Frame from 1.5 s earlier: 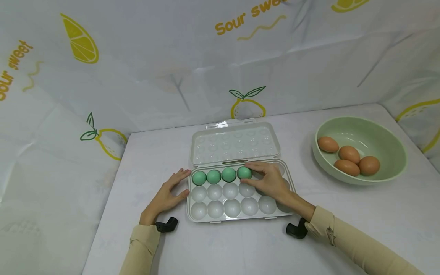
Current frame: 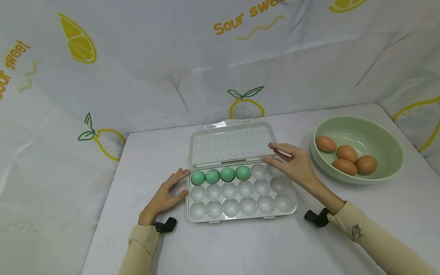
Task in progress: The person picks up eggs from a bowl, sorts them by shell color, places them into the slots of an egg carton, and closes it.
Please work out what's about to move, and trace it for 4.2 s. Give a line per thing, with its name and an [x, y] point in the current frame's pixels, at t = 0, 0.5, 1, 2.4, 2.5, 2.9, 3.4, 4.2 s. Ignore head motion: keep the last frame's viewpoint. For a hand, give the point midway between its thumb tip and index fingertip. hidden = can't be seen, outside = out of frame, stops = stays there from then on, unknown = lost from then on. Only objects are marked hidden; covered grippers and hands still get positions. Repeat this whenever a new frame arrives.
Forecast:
brown egg: [326, 144] [326, 144] [326, 144] [326, 145] [326, 145] [327, 142] [326, 136] [314, 134]
right hand: [273, 154] [310, 141] [337, 136] [330, 144] [330, 143] [331, 141] [331, 137] [320, 134]

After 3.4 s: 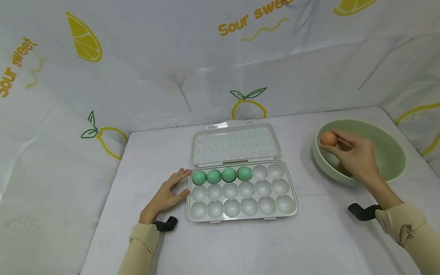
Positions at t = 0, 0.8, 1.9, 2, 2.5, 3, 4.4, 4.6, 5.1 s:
brown egg: [329, 138] [316, 136] [256, 157] [251, 158] [227, 169] [211, 178] [199, 194] stops
right hand: [333, 139] [322, 136] [261, 159] [255, 160] [230, 171] [213, 179] [200, 196] [199, 197] [204, 192]

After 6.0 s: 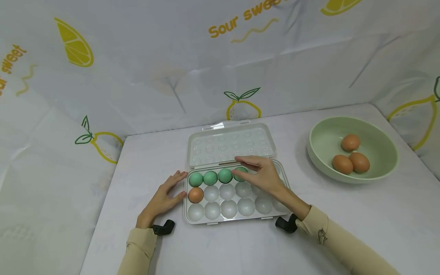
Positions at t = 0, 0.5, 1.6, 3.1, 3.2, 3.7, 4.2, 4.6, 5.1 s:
brown egg: [342, 164] [342, 164] hidden [341, 163] [341, 163] [340, 162] [341, 153] [336, 143] [313, 149]
right hand: [240, 167] [263, 159] [327, 143] [349, 161] [349, 161] [347, 161] [347, 153] [344, 144] [320, 150]

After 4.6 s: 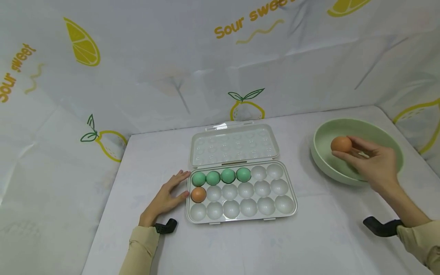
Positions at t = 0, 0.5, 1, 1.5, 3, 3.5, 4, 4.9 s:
brown egg: [341, 145] [318, 150] [293, 161] [270, 169] [215, 189] [214, 193] stops
right hand: [348, 146] [324, 151] [299, 164] [276, 172] [217, 192] [216, 196] [216, 194] [257, 173]

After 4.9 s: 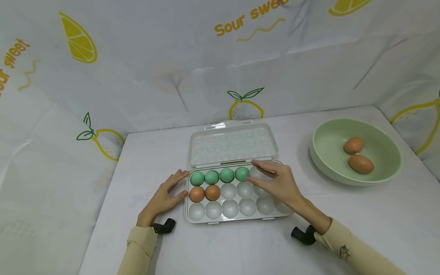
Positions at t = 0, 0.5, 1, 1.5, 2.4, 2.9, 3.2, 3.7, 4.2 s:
brown egg: [361, 164] [361, 164] [361, 164] [361, 164] [361, 162] [356, 161] [357, 160] [354, 147] [321, 158]
right hand: [256, 173] [309, 158] [340, 155] [364, 155] [365, 165] [362, 166] [363, 162] [362, 149] [329, 160]

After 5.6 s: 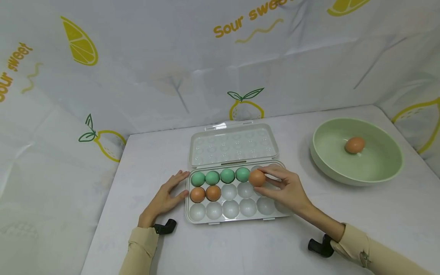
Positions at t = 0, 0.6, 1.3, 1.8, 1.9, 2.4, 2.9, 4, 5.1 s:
brown egg: [257, 178] [235, 184] [229, 189] stops
right hand: [263, 182] [239, 188] [231, 192] [231, 193] [232, 193] [231, 194] [243, 184] [330, 137] [360, 136]

